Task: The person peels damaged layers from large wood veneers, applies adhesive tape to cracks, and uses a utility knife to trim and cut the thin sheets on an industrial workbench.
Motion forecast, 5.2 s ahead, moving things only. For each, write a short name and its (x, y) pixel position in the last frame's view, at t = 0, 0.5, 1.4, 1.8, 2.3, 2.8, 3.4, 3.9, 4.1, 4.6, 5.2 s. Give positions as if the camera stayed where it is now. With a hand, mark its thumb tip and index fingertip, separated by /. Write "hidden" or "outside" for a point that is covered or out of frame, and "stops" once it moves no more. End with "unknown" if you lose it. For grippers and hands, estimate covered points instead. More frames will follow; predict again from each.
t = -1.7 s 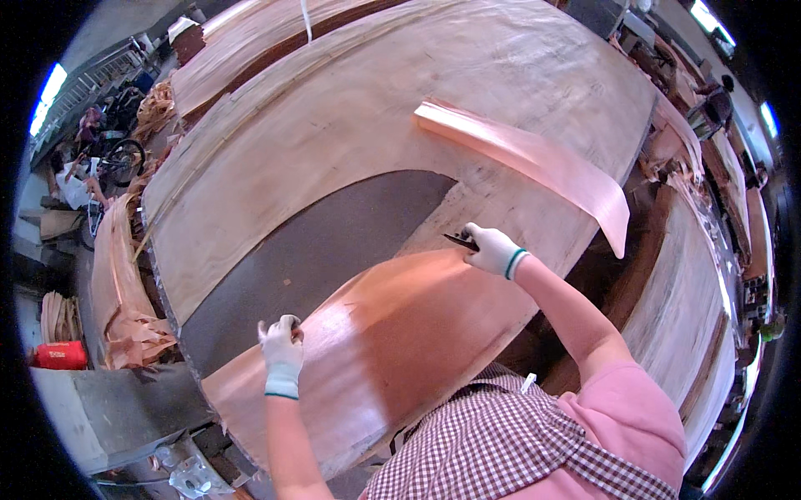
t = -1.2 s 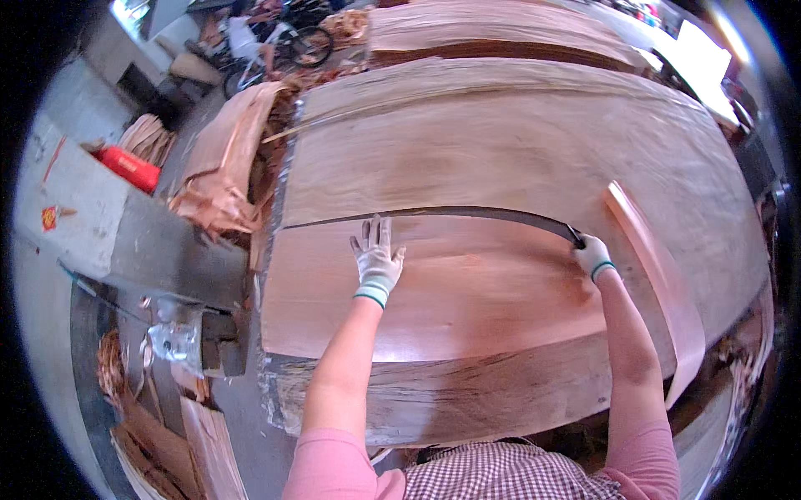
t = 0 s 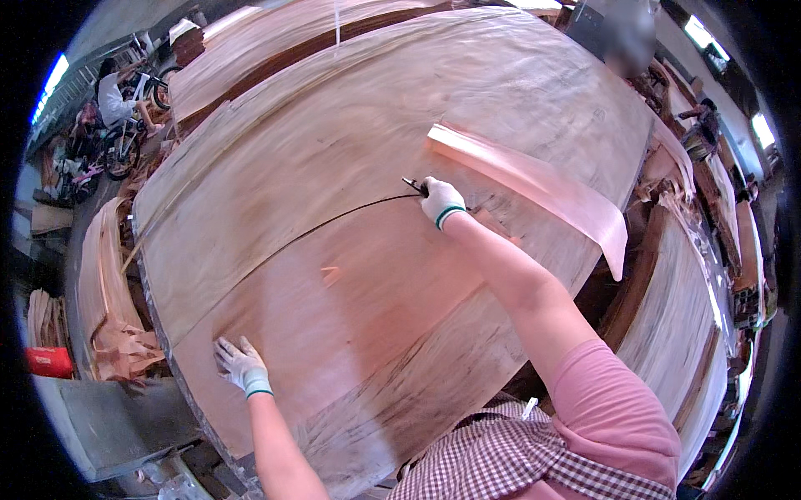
black utility knife: (417, 186) (372, 281) (377, 72) (417, 275) (359, 316) (301, 378) (205, 320) (265, 285) (270, 294) (328, 247) (457, 210)
wide pink veneer sheet: (344, 294) (332, 316) stops
white perforated tape strip: (337, 22) (337, 22) (356, 57) (344, 195) (333, 356) (271, 400) (227, 348) (253, 302) (260, 324) (316, 278) (438, 195)
right hand: (423, 197)/(424, 190) (390, 276)/(386, 266) (357, 97)/(356, 93) (396, 268)/(393, 274) (344, 301)/(329, 313) (280, 385)/(285, 388) (199, 333)/(205, 337) (248, 289)/(255, 296) (255, 300)/(263, 303) (313, 246)/(320, 253) (425, 205)/(422, 213)

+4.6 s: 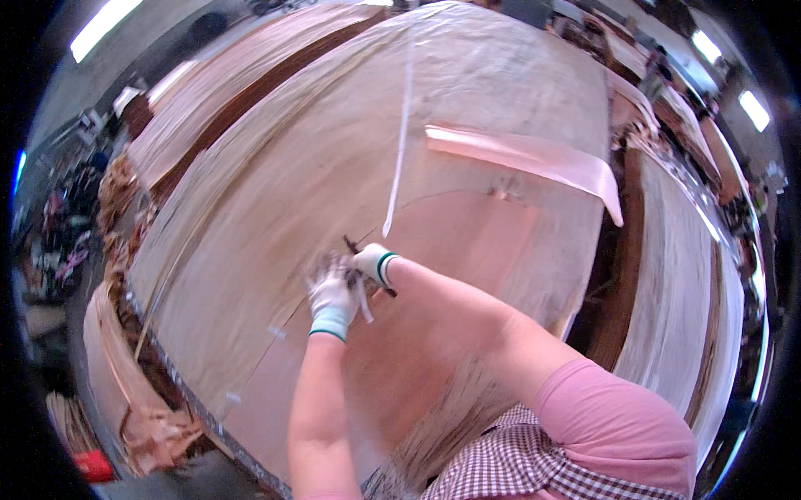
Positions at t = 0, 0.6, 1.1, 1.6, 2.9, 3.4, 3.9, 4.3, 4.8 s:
black utility knife: (367, 264) (477, 198) (466, 183) (405, 205) (540, 383) (567, 322) (549, 288) (600, 248) (562, 286)
long curled pink veneer sheet: (532, 154) (532, 154) (532, 154) (532, 154) (476, 377) (477, 333) (441, 343) (457, 327) (428, 344)
white perforated tape strip: (363, 297) (457, 189) (454, 198) (403, 224) (414, 207) stops
left hand: (355, 280)/(341, 258) (427, 230)/(405, 202) (448, 220)/(431, 203) (411, 230)/(384, 213) (483, 446)/(464, 421) (436, 451)/(430, 448) (467, 438)/(473, 432) (429, 478)/(421, 477) (441, 448)/(432, 446)
right hand: (351, 267)/(358, 272) (447, 200)/(446, 209) (465, 197)/(465, 199) (423, 204)/(418, 203) (557, 365)/(540, 367) (560, 340)/(545, 337) (536, 283)/(523, 280) (596, 239)/(573, 232) (550, 295)/(541, 292)

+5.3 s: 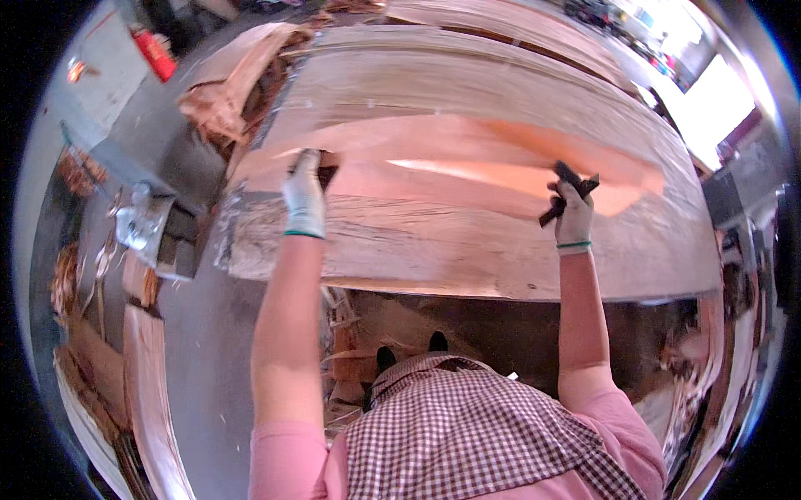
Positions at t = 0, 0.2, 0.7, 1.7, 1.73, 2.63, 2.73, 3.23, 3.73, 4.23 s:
black utility knife: (568, 200) (560, 230) (519, 280) (498, 278) (498, 279) (243, 256) (242, 252) (399, 256) (473, 224) (472, 146)
long curled pink veneer sheet: (444, 162) (441, 161) (410, 220) (398, 224) (398, 225) (388, 217) (408, 241) stops
left hand: (313, 154)/(316, 151) (318, 176)/(322, 173) (319, 252)/(318, 252) (292, 263)/(295, 272) (292, 263)/(294, 272) (264, 276)/(246, 264) (266, 277)/(247, 264) (272, 255)/(254, 242) unknown
right hand: (563, 184)/(558, 174) (556, 212)/(551, 204) (507, 275)/(505, 266) (486, 284)/(483, 276) (486, 284)/(483, 276) (250, 259)/(255, 255) (249, 260)/(253, 254) (412, 268)/(413, 262) (492, 229)/(484, 228) (474, 152)/(476, 151)

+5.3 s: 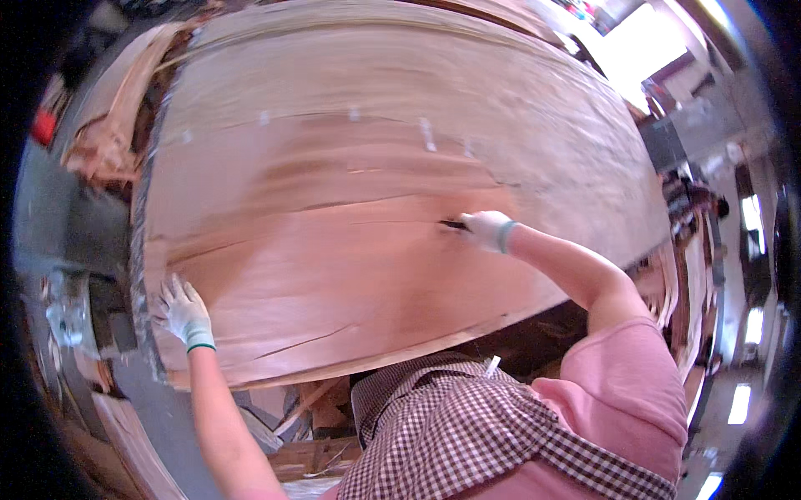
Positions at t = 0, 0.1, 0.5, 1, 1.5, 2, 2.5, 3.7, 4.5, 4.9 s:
black utility knife: (456, 225) (447, 226) (483, 230) (487, 193) (492, 183) (558, 261) (618, 235) (494, 187) (660, 180) (557, 168)
long curled pink veneer sheet: (344, 287) (344, 287) (344, 287) (344, 287) (344, 287) (384, 288) (384, 266) (421, 264) (604, 222) (628, 195)
left hand: (194, 281)/(179, 268) (254, 253)/(236, 234) (327, 251)/(313, 225) (325, 253)/(307, 226) (341, 251)/(321, 222) (338, 253)/(318, 219) (343, 250)/(312, 231) (346, 265)/(336, 251) (319, 272)/(325, 259) (422, 246)/(397, 220)
right hand: (469, 232)/(474, 228) (461, 236)/(463, 231) (498, 244)/(484, 235) (498, 206)/(491, 191) (501, 196)/(500, 189) (555, 262)/(556, 258) (610, 244)/(608, 239) (502, 195)/(501, 189) (660, 184)/(660, 183) (558, 175)/(551, 165)

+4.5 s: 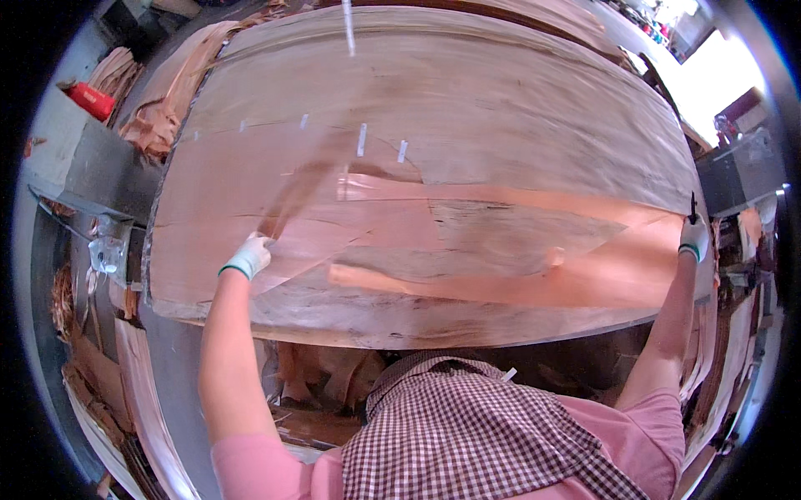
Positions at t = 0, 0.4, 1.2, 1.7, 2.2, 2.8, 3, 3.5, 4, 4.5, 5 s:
black utility knife: (692, 211) (518, 177) (380, 223) (459, 171) (444, 208) (421, 260) (406, 249) (408, 247) (467, 232) (509, 268) (433, 18)
long curled pink veneer sheet: (601, 256) (596, 216) (596, 216) (607, 210) (605, 261) stops
small triangular veneer scrap: hidden hidden hidden hidden hidden hidden hidden (435, 218) (435, 218) (447, 239) hidden
left hand: (260, 253)/(272, 244) (334, 245)/(307, 218) (377, 246)/(364, 219) (377, 244)/(367, 220) (369, 234)/(363, 222) (354, 221)/(344, 217) (364, 217)/(353, 210) (364, 220)/(358, 218) (396, 248)/(392, 223) (414, 253)/(412, 249) (358, 219)/(368, 209)
right hand: (690, 216)/(692, 216) (517, 186)/(511, 173) (399, 216)/(397, 214) (466, 186)/(468, 166) (463, 208)/(460, 187) (436, 260)/(432, 245) (427, 257)/(422, 233) (433, 252)/(432, 244) (473, 241)/(470, 227) (493, 264)/(492, 259) (394, 24)/outside

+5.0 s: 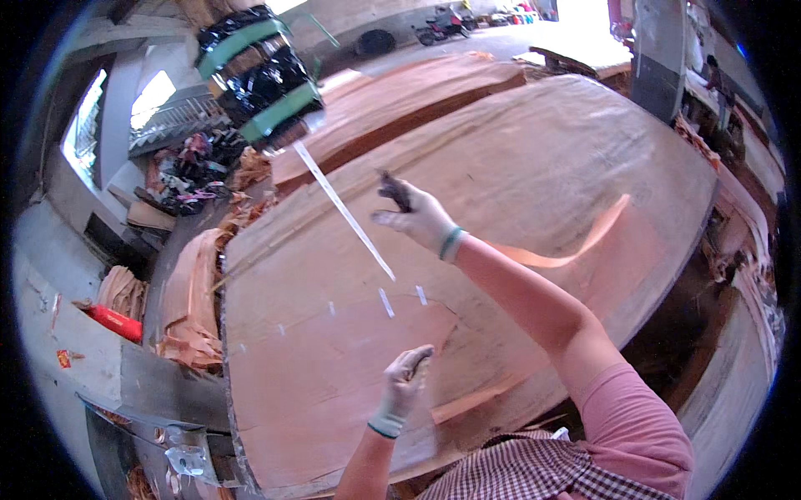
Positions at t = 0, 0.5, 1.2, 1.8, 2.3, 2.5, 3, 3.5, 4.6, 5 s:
black utility knife: (396, 192) (359, 216) (514, 360) (524, 350) (512, 354) (494, 345) (484, 344) (461, 364) (596, 390) (471, 453)
long curled pink veneer sheet: (613, 262) (613, 262) (613, 262) (613, 262) (613, 262) (613, 262) (613, 262) (613, 262) (604, 290) (589, 304)
white perforated tape strip: (344, 210) (333, 222) (443, 322) (513, 342) (499, 370) (476, 331) (477, 344) (450, 374) (569, 398) (473, 489)
left hand: (426, 360)/(430, 350) (315, 276)/(310, 256) (322, 230)/(330, 225) (393, 271)/(419, 251) (461, 349)/(457, 332) (465, 344)/(462, 328) (458, 332)/(456, 309) (404, 376)/(398, 362) (502, 419)/(493, 391) (473, 427)/(470, 402)
right hand: (374, 215)/(380, 178) (336, 212)/(331, 217) (501, 358)/(497, 378) (516, 361)/(490, 378) (497, 349)/(487, 345) (479, 334)/(475, 334) (486, 353)/(487, 350) (446, 369)/(448, 374) (564, 400)/(566, 394) (453, 461)/(454, 465)

